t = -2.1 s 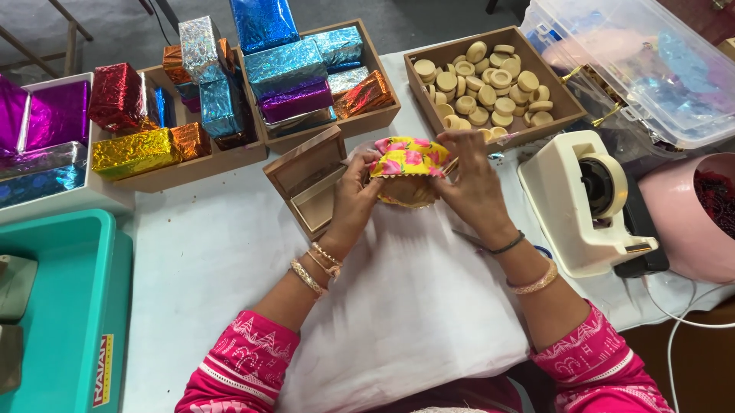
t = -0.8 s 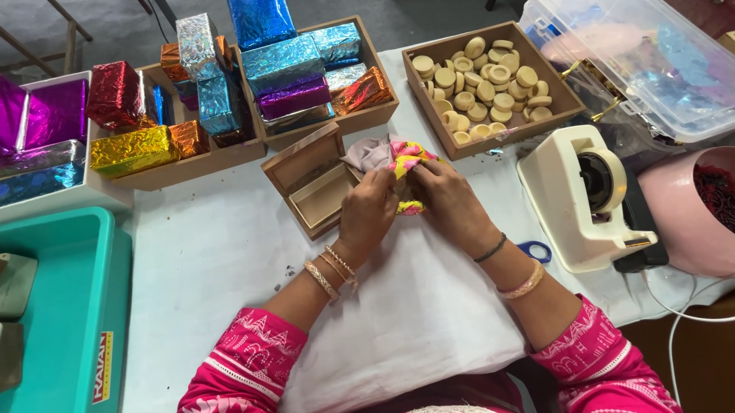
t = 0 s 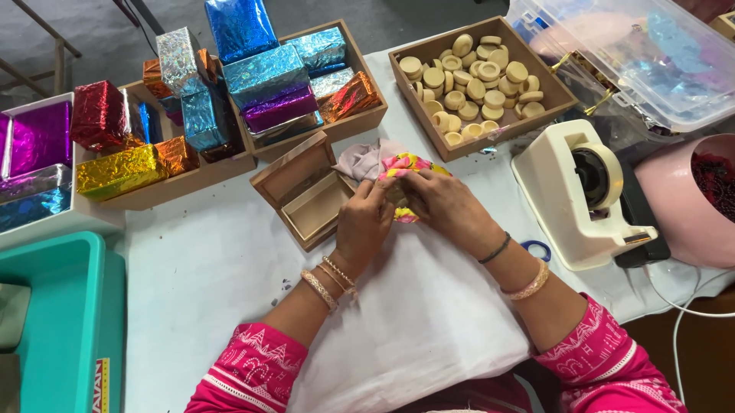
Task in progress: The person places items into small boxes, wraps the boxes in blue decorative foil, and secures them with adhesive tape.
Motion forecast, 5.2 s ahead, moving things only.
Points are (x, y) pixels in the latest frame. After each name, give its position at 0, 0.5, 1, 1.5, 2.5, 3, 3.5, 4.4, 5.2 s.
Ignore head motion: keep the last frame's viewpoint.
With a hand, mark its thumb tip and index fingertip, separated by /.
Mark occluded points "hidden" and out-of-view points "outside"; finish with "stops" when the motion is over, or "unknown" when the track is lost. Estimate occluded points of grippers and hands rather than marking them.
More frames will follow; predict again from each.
left hand: (387, 201)/(393, 176) (393, 205)/(400, 177) (390, 205)/(402, 174) (389, 202)/(394, 172) (380, 186)/(378, 176) (381, 188)/(378, 177) (392, 200)/(397, 190) (390, 205)/(401, 166) (388, 193)/(384, 172)
right hand: (408, 199)/(407, 183) (418, 205)/(413, 181) (408, 207)/(409, 196) (402, 207)/(405, 190) (399, 211)/(392, 203) (398, 206)/(394, 188) (401, 206)/(403, 189) (411, 205)/(416, 194) (400, 195)/(402, 178)

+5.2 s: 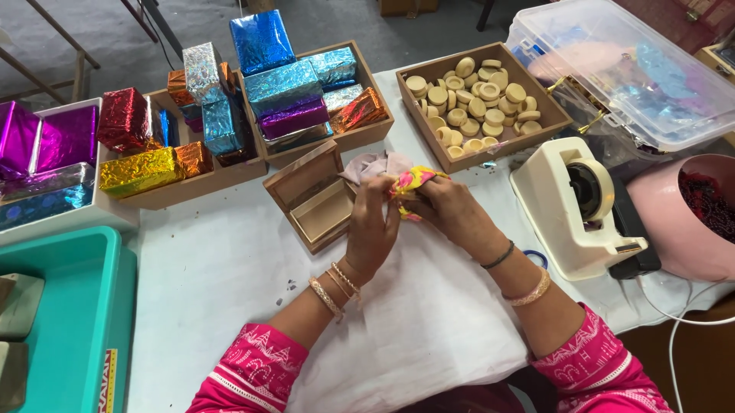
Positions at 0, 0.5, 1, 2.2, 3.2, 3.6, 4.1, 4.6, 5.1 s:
yellow and pink floral drawstring pouch: (410, 187) (410, 188) (399, 189) (395, 191) (406, 204) (412, 194) (414, 200) (418, 199) (412, 194)
left hand: (395, 201)/(392, 181) (409, 198)/(396, 178) (388, 190)/(385, 186) (385, 204)/(381, 170) (399, 208)/(400, 184) (399, 214)/(405, 198) (397, 224)/(400, 213) (403, 225)/(407, 203) (421, 229)/(435, 210)
right hand: (406, 203)/(408, 187) (411, 202)/(420, 192) (406, 212)/(410, 191) (404, 214)/(400, 197) (408, 228)/(411, 218) (416, 220)/(419, 208) (426, 217)/(423, 205) (424, 210)/(435, 206) (411, 215)/(401, 192)

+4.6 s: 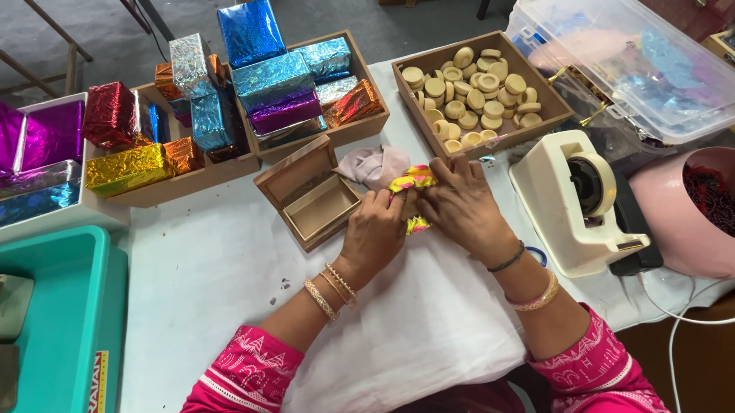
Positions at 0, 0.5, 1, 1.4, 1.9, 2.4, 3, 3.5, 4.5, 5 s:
yellow and pink floral drawstring pouch: (413, 192) (407, 186) (430, 175) (434, 182) (418, 166) (422, 176) (398, 177) (407, 190) (408, 182) (399, 177)
left hand: (399, 218)/(402, 196) (416, 222)/(430, 202) (438, 240)/(446, 221) (397, 192)/(398, 177) (373, 178)/(375, 181) (393, 193)/(386, 181) (374, 173)/(374, 161) (381, 172)/(366, 148) (335, 155)/(354, 161) (348, 161)/(376, 167)
right hand: (419, 203)/(431, 198) (406, 208)/(396, 185) (426, 189)/(414, 160) (416, 198)/(404, 169) (440, 170)/(449, 144) (441, 159)/(429, 154) (480, 139)/(454, 102) (412, 179)/(408, 161) (459, 130)/(452, 160) (473, 148)/(459, 102)

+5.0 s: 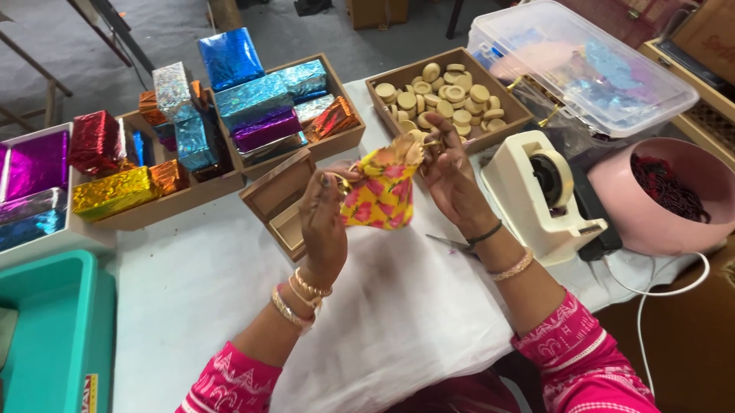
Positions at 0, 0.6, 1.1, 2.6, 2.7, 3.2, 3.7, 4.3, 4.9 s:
yellow and pink floral drawstring pouch: (379, 188) (408, 194) (397, 205) (317, 218) stops
left hand: (330, 176)/(357, 180) (416, 224)/(385, 173) (391, 215)/(395, 196) (299, 223)/(304, 193) (309, 223)/(305, 205) (303, 228)/(303, 222) (310, 229)/(312, 222) (308, 224)/(307, 215) (309, 233)/(317, 229)
right hand: (445, 158)/(431, 117) (419, 159)/(406, 162) (403, 183)/(401, 166) (328, 213)/(307, 194) (326, 214)/(310, 199) (320, 208)/(313, 200) (319, 206)/(312, 191) (318, 211)/(323, 204) (316, 207)/(314, 203)

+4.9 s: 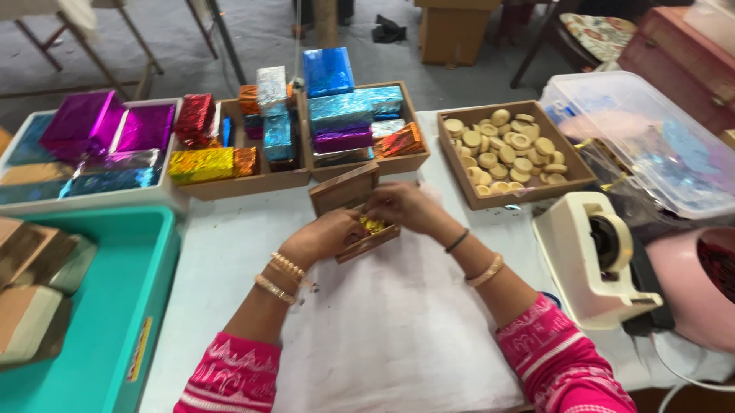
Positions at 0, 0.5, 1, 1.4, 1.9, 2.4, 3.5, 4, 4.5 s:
yellow and pink floral drawstring pouch: (371, 225) (363, 229) (349, 227) (353, 229) (363, 225) hidden hidden hidden hidden
small wooden box with hinged lid: (355, 213) (355, 213) (349, 214) (357, 221) (361, 222) (370, 219) (368, 221) (358, 203) (359, 204)
left hand: (357, 238)/(365, 236) (353, 232)/(354, 226) (348, 202)/(331, 167) (360, 231)/(344, 200) (361, 238)/(358, 192) (368, 252)/(363, 196) (361, 257)/(365, 199) (348, 232)/(349, 191) (346, 231)/(354, 190)
right hand: (372, 214)/(371, 211) (374, 223)/(370, 216) (367, 228)/(364, 228) (370, 222)/(366, 220) (387, 234)/(386, 233) (396, 219)/(410, 214) (397, 223)/(404, 227) (388, 219)/(394, 187) (385, 221)/(379, 172)

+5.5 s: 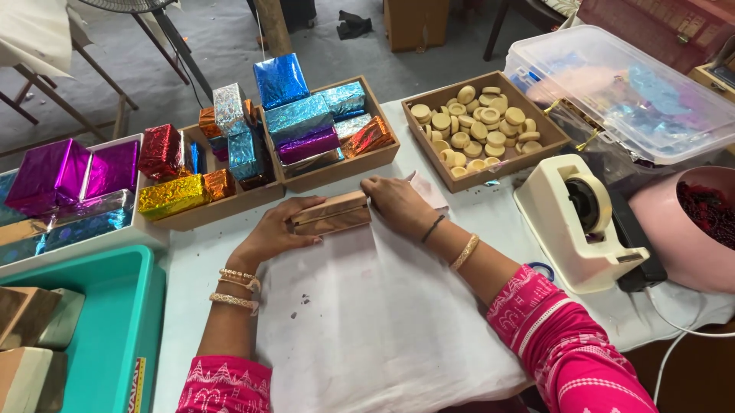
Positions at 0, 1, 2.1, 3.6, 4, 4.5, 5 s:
small wooden box with hinged lid: (331, 215) (335, 218) (333, 224) (340, 223) stops
pale pink cloth: (425, 189) (425, 189) (425, 189) (409, 218) (415, 205) (414, 195) (414, 195)
left hand: (320, 244)/(323, 199) (330, 228)/(329, 197) (327, 225)/(324, 198) (323, 221)/(324, 211) (331, 218)/(323, 209) (341, 243)/(320, 201) (331, 235)/(322, 202)
right hand: (371, 196)/(372, 193) (384, 196)/(368, 192) (373, 235)/(369, 196) (362, 234)/(352, 191) (414, 193)/(397, 172) (325, 252)/(315, 197) (345, 232)/(338, 201)

